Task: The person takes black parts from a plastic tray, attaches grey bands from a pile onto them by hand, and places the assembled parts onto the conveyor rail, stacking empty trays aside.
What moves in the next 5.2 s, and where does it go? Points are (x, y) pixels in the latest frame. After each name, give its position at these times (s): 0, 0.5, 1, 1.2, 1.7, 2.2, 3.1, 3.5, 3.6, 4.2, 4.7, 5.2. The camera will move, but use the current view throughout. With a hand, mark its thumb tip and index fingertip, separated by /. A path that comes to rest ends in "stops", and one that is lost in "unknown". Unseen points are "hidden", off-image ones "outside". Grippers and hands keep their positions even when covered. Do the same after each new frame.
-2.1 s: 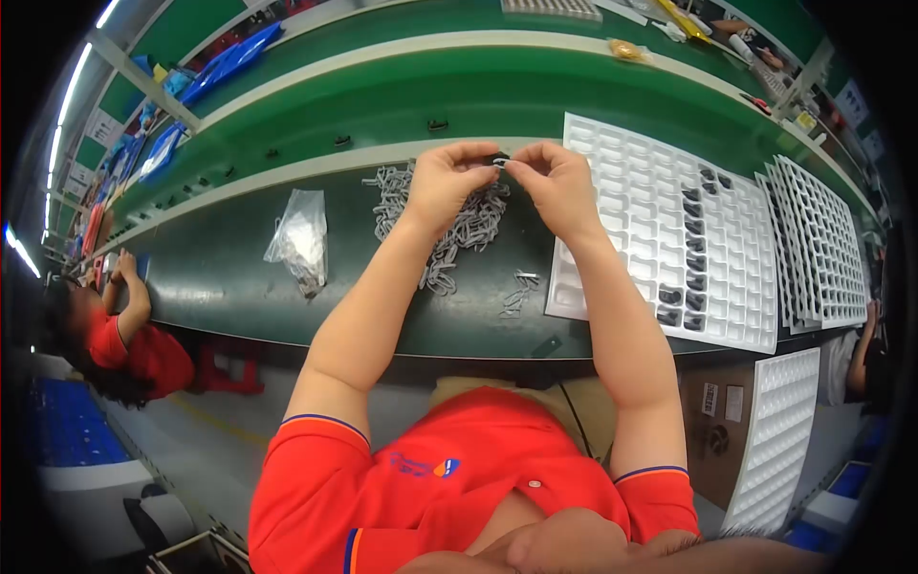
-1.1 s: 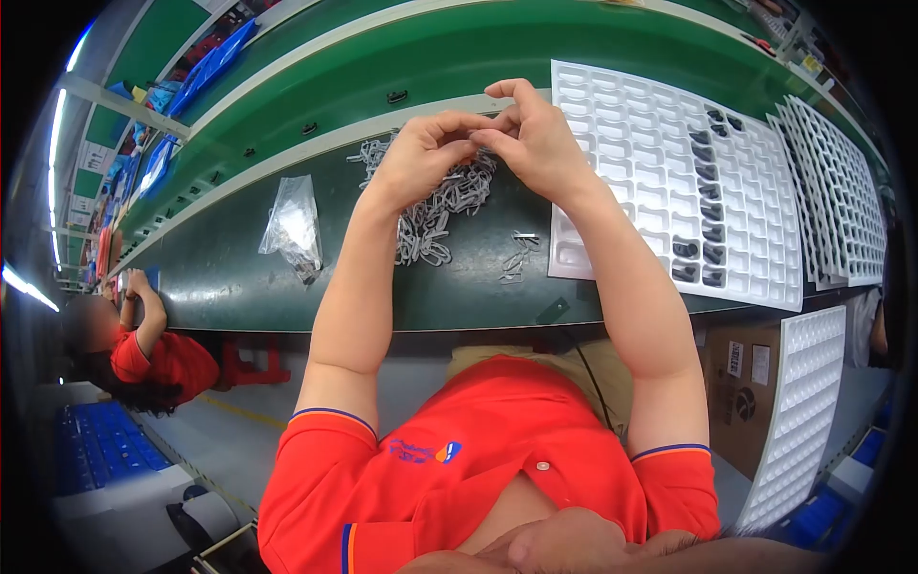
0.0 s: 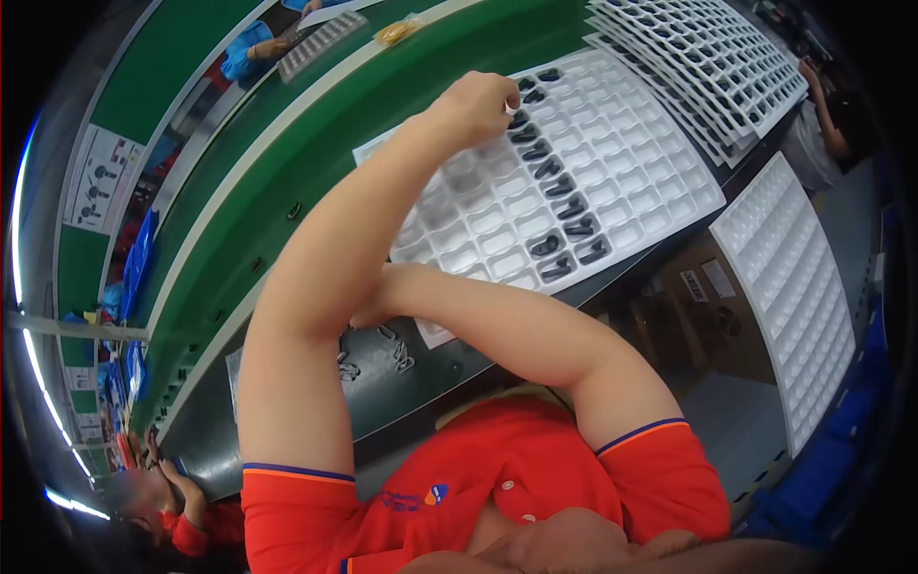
black plastic part: (515, 118) (484, 93) (291, 260) (301, 262) (303, 268) (306, 276) (337, 152) hidden hidden hidden (243, 269) (243, 269)
black plastic part: (525, 85) (525, 85) (525, 85) (525, 85) (525, 85) (525, 85) (525, 85) (530, 83) (529, 82) (338, 175) (306, 271) (303, 274)
grey band: hidden hidden hidden (298, 288) (305, 273) (308, 278) hidden hidden hidden hidden (243, 269) (243, 269)
left hand: (502, 118)/(509, 104) (474, 94)/(485, 85) (291, 269)/(287, 260) (300, 269)/(296, 258) (317, 276)/(309, 255) (311, 277)/(311, 256) (350, 156)/(343, 146) (521, 82)/(519, 72) (523, 82)/(521, 74) (336, 184)/(327, 180) (302, 279)/(297, 268) (309, 288)/(300, 265)
right hand: (349, 320)/(321, 307) (335, 331)/(317, 322) (339, 314)/(335, 307) (319, 292)/(313, 285) (318, 259)/(322, 254) (311, 264)/(312, 248) (354, 343)/(350, 339) (302, 335)/(283, 315) (306, 326)/(284, 310) (320, 322)/(312, 315) (305, 268)/(304, 262) (308, 271)/(311, 265)

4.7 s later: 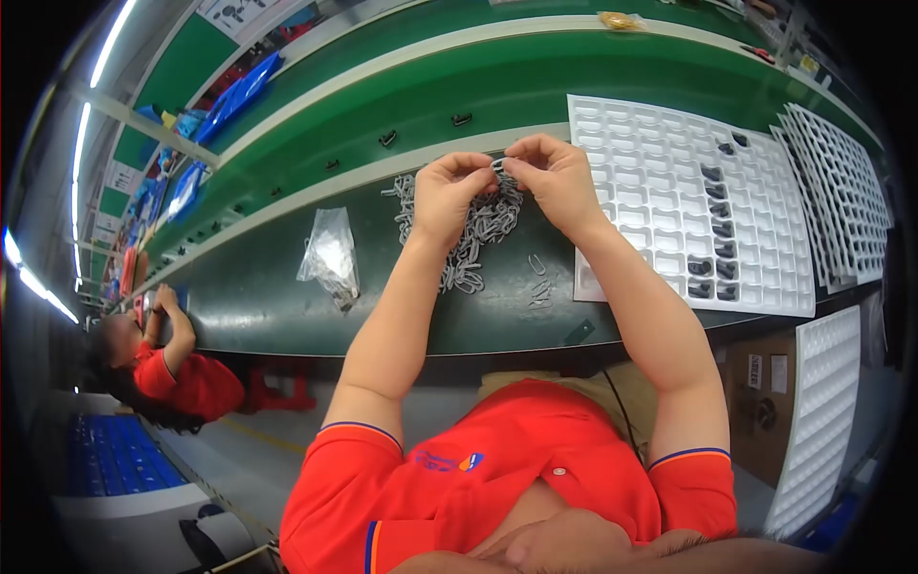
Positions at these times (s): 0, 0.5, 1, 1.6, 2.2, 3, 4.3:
black plastic part: (495, 166) (495, 167) (523, 121) (548, 80) hidden hidden (375, 146)
black plastic part: (740, 139) (740, 139) (740, 139) (740, 139) (751, 140) hidden (508, 175)
left hand: (490, 171)/(486, 159) (497, 182)/(495, 157) (500, 187)/(507, 171) (553, 85)/(549, 76) (748, 138)/(749, 142) (545, 80)/(548, 76) (499, 173)/(509, 164)
right hand: (506, 162)/(507, 157) (502, 167)/(508, 163) (499, 173)/(509, 166) (531, 241)/(525, 228) (493, 174)/(492, 142) (536, 149)/(537, 144) (515, 170)/(519, 165)

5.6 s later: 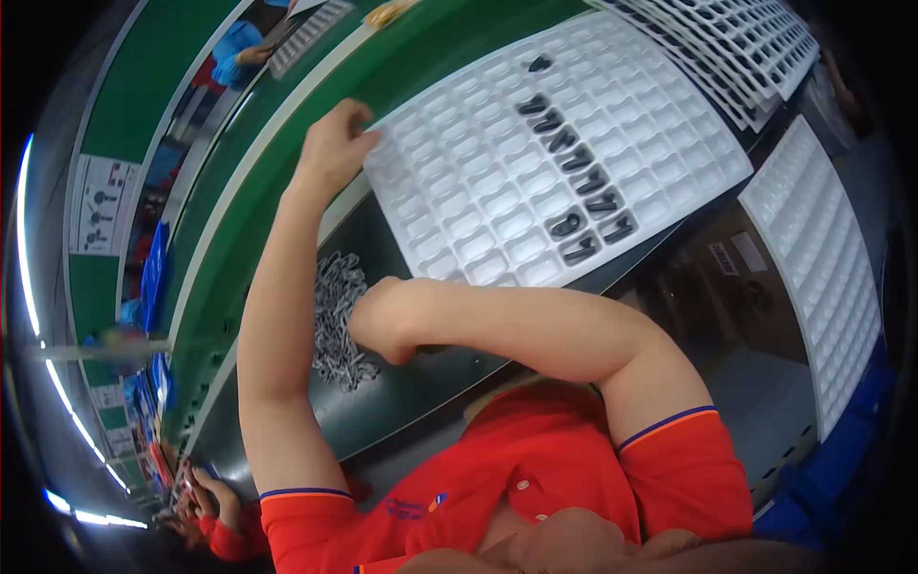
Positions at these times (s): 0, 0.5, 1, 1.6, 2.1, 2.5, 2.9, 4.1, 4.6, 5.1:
black plastic part: (539, 65) (544, 58) (501, 44) (386, 161) (308, 273) hidden hidden (296, 215) (296, 215) hidden
left hand: (375, 135)/(363, 117) (535, 64)/(535, 57) (488, 49)/(483, 42) (310, 273)/(306, 262) (323, 283)/(311, 262) (307, 280)/(306, 262) (313, 270)/(313, 253) (518, 97)/(525, 90) (535, 112)/(540, 99) (527, 96)/(530, 93)
right hand: (406, 347)/(396, 338) (363, 330)/(338, 314) (333, 332)/(314, 320) (304, 277)/(304, 275) (318, 265)/(323, 261) (317, 275)/(319, 257) (315, 271)/(316, 232) (334, 264)/(309, 243) (356, 305)/(326, 269) (378, 346)/(346, 312)

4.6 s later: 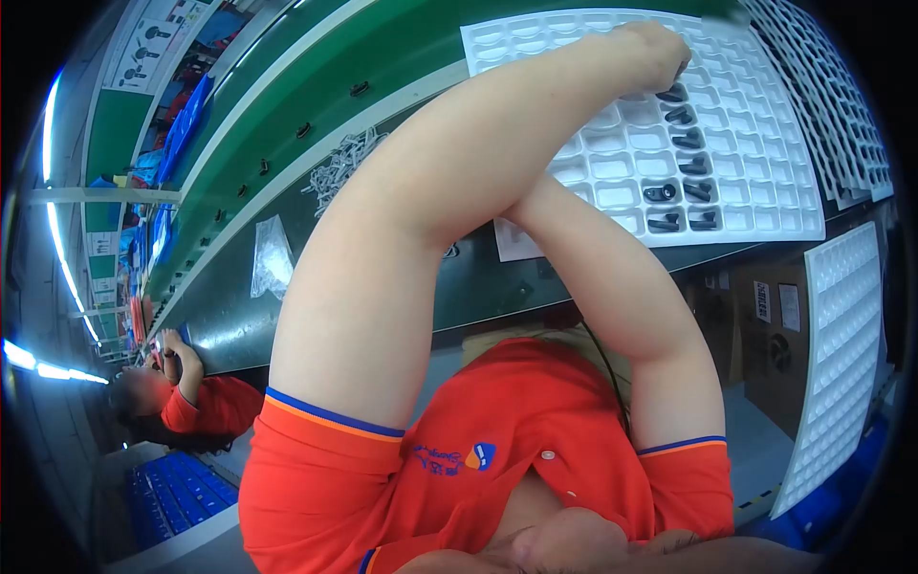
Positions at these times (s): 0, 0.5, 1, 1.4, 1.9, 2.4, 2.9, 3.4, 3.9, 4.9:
black plastic part: (680, 67) hidden hidden hidden (381, 137) (388, 132) (396, 126) (387, 90) (381, 65) (338, 105)
left hand: (667, 83)/(674, 75) (665, 65)/(667, 64) (421, 38)/(425, 36) (376, 135)/(376, 127) (378, 139)/(382, 127) (384, 142)/(382, 120) (382, 142)/(388, 124) (390, 154)/(392, 136) (389, 61)/(380, 56) (664, 89)/(679, 82)
right hand: (423, 189)/(402, 139) (424, 244)/(398, 198) (442, 256)/(429, 242) (401, 209)/(400, 202) (389, 139)/(397, 132) (398, 135)/(407, 129) (399, 138)/(405, 116) (384, 142)/(396, 95) (405, 141)/(403, 117) (385, 131)/(379, 111)

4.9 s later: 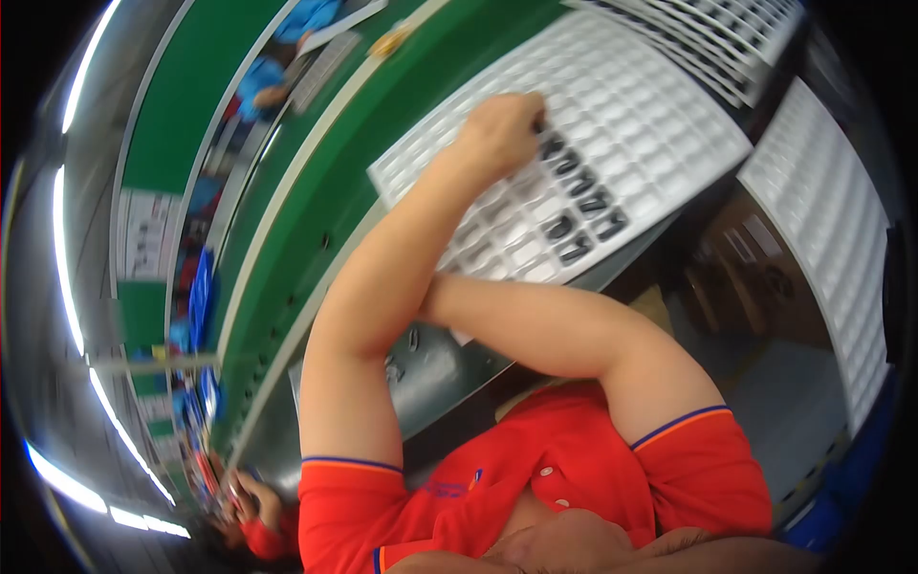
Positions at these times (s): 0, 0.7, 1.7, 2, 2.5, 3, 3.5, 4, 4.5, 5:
black plastic part: (541, 126) (324, 287) (345, 292) (341, 292) (342, 288) (324, 291) (308, 293) (293, 296) stops
black plastic part: (552, 148) (552, 148) (552, 148) (552, 148) (552, 148) (552, 148) (552, 148) (553, 144) (486, 135) (304, 302)
left hand: (526, 132)/(536, 116) (320, 296)/(315, 289) (350, 293)/(347, 285) (348, 298)/(340, 282) (342, 298)/(339, 281) (340, 281)/(337, 273) (345, 209)/(334, 203) (540, 143)/(540, 135) (483, 155)/(477, 150) (314, 298)/(310, 295)
right hand: (345, 277)/(335, 263) (414, 339)/(405, 338) (342, 286)/(342, 278) (343, 286)/(347, 281) (341, 289)/(338, 273) (361, 300)/(350, 287) (389, 306)/(388, 309) (369, 307)/(357, 292) (373, 315)/(374, 306) (361, 302)/(354, 304)

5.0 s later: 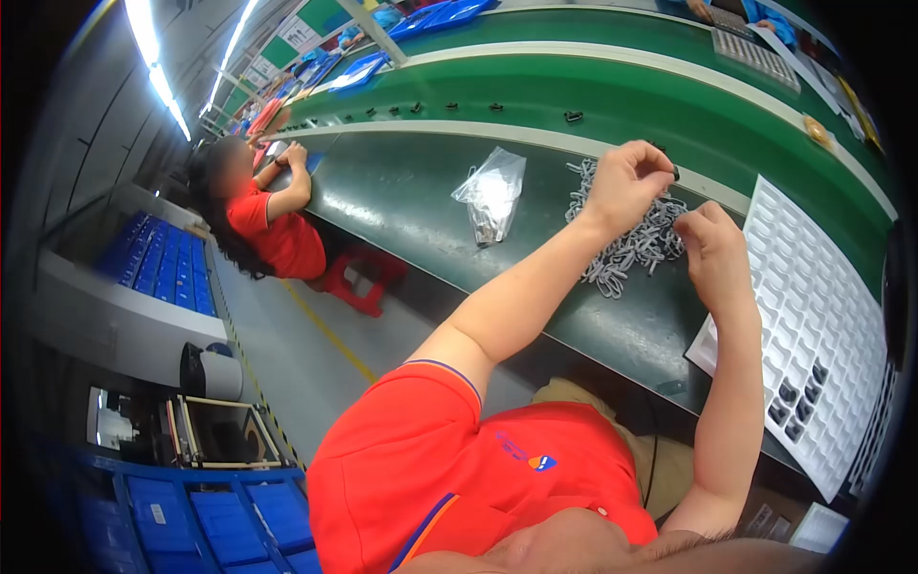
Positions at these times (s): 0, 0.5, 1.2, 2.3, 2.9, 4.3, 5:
black plastic part: (674, 172) (691, 203) (690, 213) (686, 151) (647, 142) stops
black plastic part: (819, 373) (819, 373) (819, 373) (819, 373) (821, 378) (673, 204) (680, 207)
grey band: hidden hidden hidden hidden hidden (692, 208) (691, 228)
left hand: (671, 177)/(671, 171) (686, 212)/(692, 193) (689, 215)/(698, 202) (704, 161)/(706, 150) (821, 370)/(827, 371) (673, 204)/(676, 197) (671, 208)/(676, 202)
right hand: (692, 237)/(686, 228) (704, 208)/(705, 210) (697, 210)/(704, 204) (655, 249)/(655, 250) (646, 251)/(651, 243) (702, 221)/(696, 207) (701, 231)/(702, 227)

